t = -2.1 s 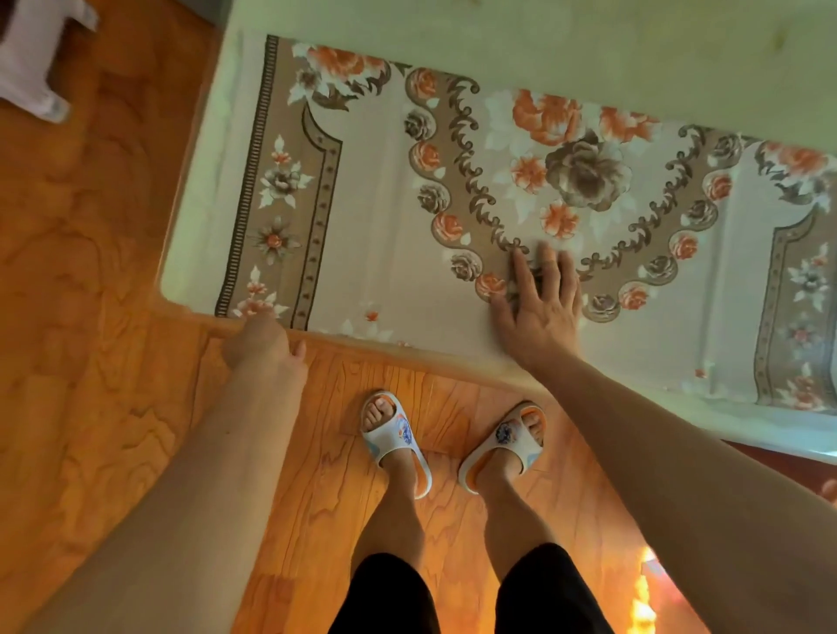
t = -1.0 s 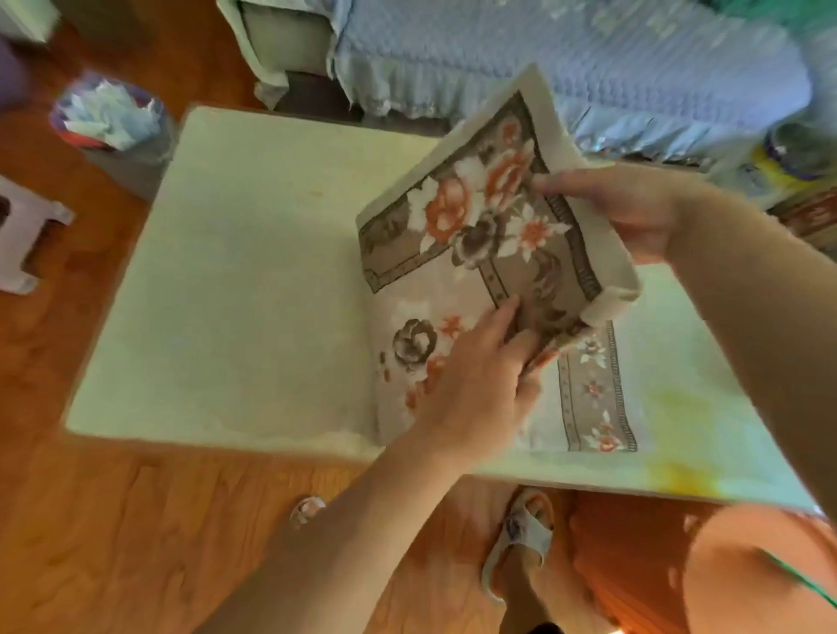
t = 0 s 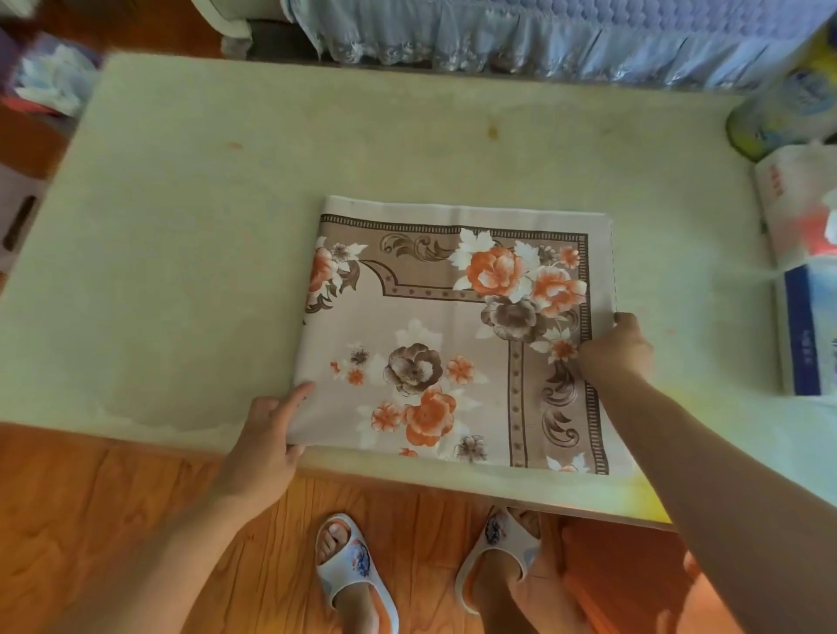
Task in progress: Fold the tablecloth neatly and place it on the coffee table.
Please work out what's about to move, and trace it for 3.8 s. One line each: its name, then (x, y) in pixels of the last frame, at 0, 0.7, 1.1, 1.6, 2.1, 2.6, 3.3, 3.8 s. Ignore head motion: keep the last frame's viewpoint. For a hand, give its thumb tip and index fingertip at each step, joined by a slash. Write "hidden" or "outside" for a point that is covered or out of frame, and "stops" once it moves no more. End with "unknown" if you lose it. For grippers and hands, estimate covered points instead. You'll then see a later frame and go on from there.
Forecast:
brown floral tablecloth: (455, 333) (455, 339) (448, 342) (442, 348) (451, 331) (455, 336) (451, 336) (428, 358)
left hand: (298, 446)/(316, 385) (296, 401)/(279, 408) (368, 307)/(359, 268) (362, 248)/(351, 212) (401, 391)/(391, 345) (337, 411)/(310, 373) (347, 439)/(361, 430) (346, 457)/(342, 429)
right hand: (589, 341)/(613, 326) (609, 347)/(619, 323) (487, 300)/(502, 261) (493, 298)/(517, 259) (415, 399)/(428, 354) (532, 446)/(552, 402) (431, 446)/(447, 392) (455, 481)/(441, 429)

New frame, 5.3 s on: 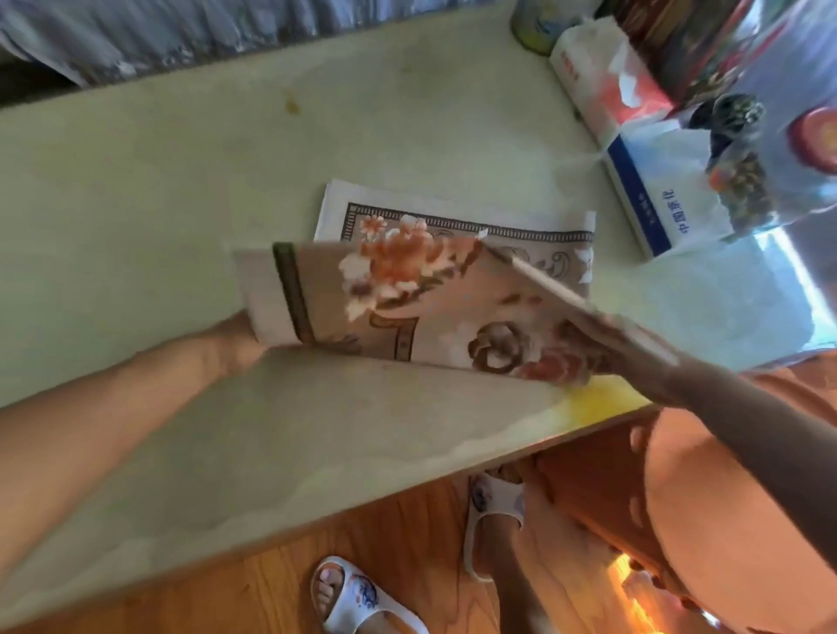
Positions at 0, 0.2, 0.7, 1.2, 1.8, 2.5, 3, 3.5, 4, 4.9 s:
brown floral tablecloth: (438, 290) (447, 279) (424, 364) (424, 356) (421, 360) (421, 360) (424, 358) (429, 382) (344, 446) (301, 381)
left hand: (304, 292)/(321, 292) (305, 247)/(322, 296) (276, 408)/(271, 442) (344, 384)/(323, 345) (361, 363)/(343, 315) (441, 391)/(418, 342) (460, 394)/(432, 295) (445, 468)/(446, 397) (277, 529)/(320, 460) (229, 461)/(263, 487)
right hand: (559, 327)/(546, 330) (548, 305)/(546, 326) (563, 319)/(567, 342) (560, 303)/(568, 330) (478, 320)/(495, 268) (543, 353)/(585, 326) (556, 355)/(576, 351) (563, 421)/(544, 415) (486, 507)/(392, 451) (391, 379)/(394, 381)

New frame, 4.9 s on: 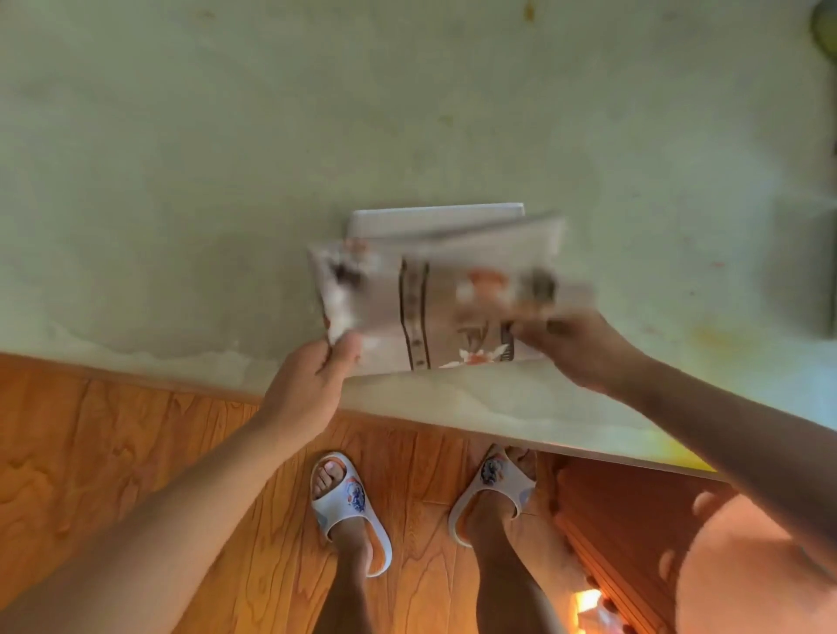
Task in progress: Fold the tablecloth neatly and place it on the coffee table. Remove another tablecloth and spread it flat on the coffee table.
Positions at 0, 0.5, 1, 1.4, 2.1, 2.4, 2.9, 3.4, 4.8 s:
brown floral tablecloth: (438, 290) (438, 280) (433, 284) (432, 286) (675, 228) (681, 278) (675, 280) (677, 280) hidden
left hand: (356, 329)/(364, 366) (368, 280)/(344, 251) (443, 286)/(426, 230) (369, 229)/(325, 219) outside (648, 375)/(659, 307) (642, 390)/(643, 322) (495, 427)/(532, 377) unknown
right hand: (517, 329)/(515, 332) (528, 273)/(525, 306) (440, 247)/(449, 202) (454, 259)/(466, 209) (765, 251)/(731, 251) (747, 325)/(746, 319) (664, 227)/(685, 190) (661, 353)/(710, 318) unknown

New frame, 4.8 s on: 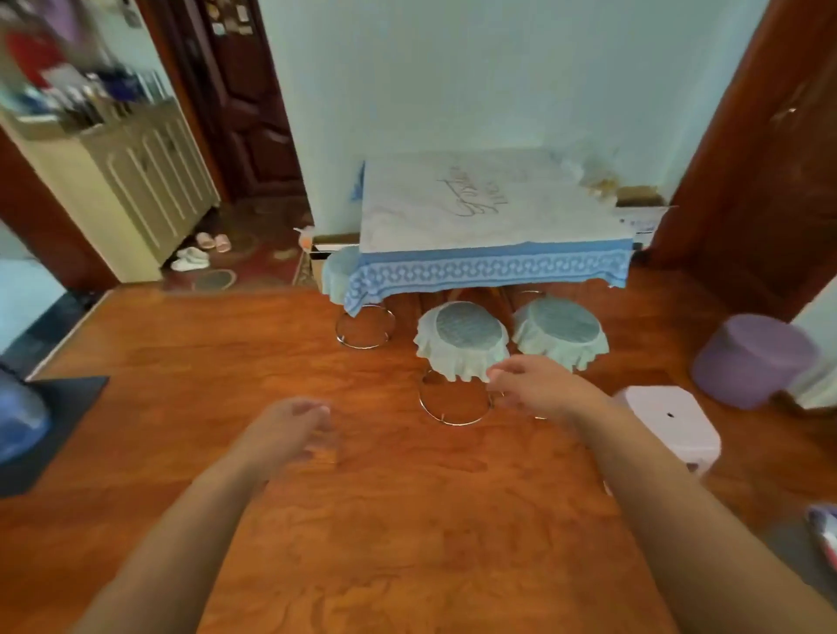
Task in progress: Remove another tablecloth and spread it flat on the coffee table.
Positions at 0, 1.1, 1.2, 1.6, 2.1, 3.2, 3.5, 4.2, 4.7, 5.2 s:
white marble-pattern tablecloth with gold lettering: (484, 199) (484, 199) (484, 199) (465, 210) (459, 199) (456, 217) (456, 219) (464, 227) (462, 242) (465, 252)
left hand: (327, 409)/(337, 414) (288, 220)/(295, 224) (294, 218)/(299, 222) (324, 203)/(326, 208) (346, 189)/(349, 202) (361, 198)/(364, 202) (360, 180)/(364, 186) (385, 150)/(385, 157) (374, 212)/(388, 203) (352, 230)/(372, 229)
right hand: (490, 372)/(485, 379) (373, 238)/(369, 238) (370, 241)/(366, 242) (370, 243)/(371, 246) (380, 196)/(381, 191) (392, 226)/(398, 235) (397, 211)/(398, 230) (396, 195)/(391, 194) (405, 180)/(407, 189) (387, 212)/(407, 225)

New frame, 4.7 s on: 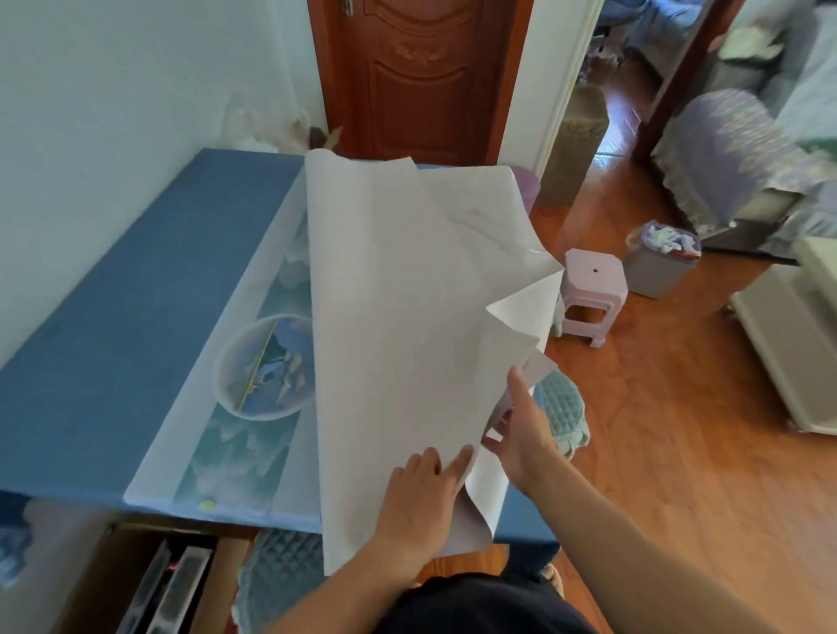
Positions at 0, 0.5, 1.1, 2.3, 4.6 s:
white marble-pattern tablecloth with gold lettering: (412, 340) (426, 344) (434, 346) (595, 209) outside
left hand: (452, 484)/(470, 436) (442, 564)/(436, 504) (397, 551)/(376, 503) (757, 40)/(707, 76) outside
right hand: (502, 368)/(486, 377) (449, 451)/(501, 412) (560, 454)/(598, 448) outside outside

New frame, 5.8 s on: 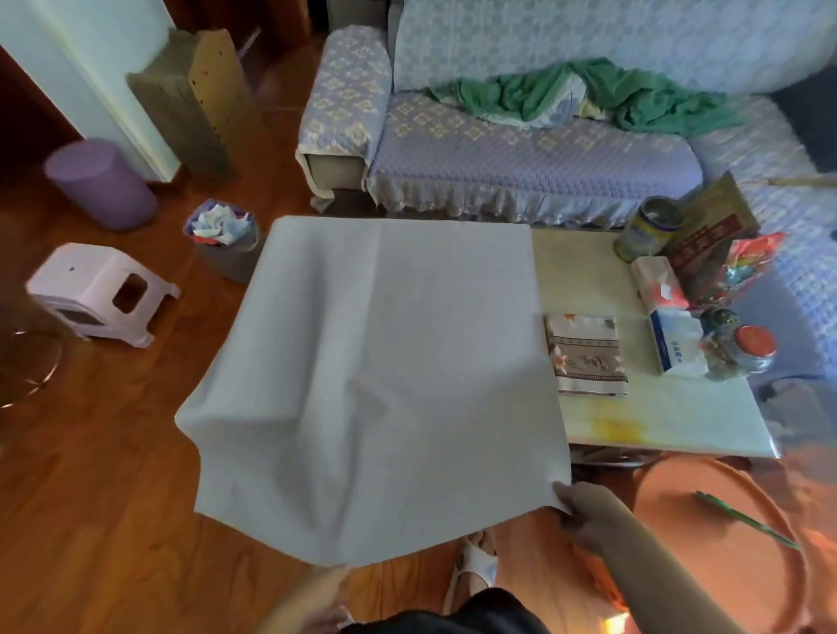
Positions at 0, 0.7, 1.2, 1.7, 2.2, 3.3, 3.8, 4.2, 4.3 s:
white marble-pattern tablecloth with gold lettering: (386, 373) (385, 378) (406, 350) (424, 349) (414, 334) (433, 353) (441, 362) (435, 337) (433, 330)
left hand: (358, 569)/(353, 576) (376, 519)/(384, 519) (417, 482)/(419, 475) (360, 560)/(360, 559) (439, 475)/(467, 508) (390, 469)/(395, 469) (309, 504)/(307, 499) unknown
right hand: (553, 493)/(547, 494) (591, 442)/(582, 436) (673, 386)/(682, 381) (611, 447)/(615, 451) (664, 386)/(661, 380) (574, 456)/(563, 441) (627, 442)/(617, 435) unknown

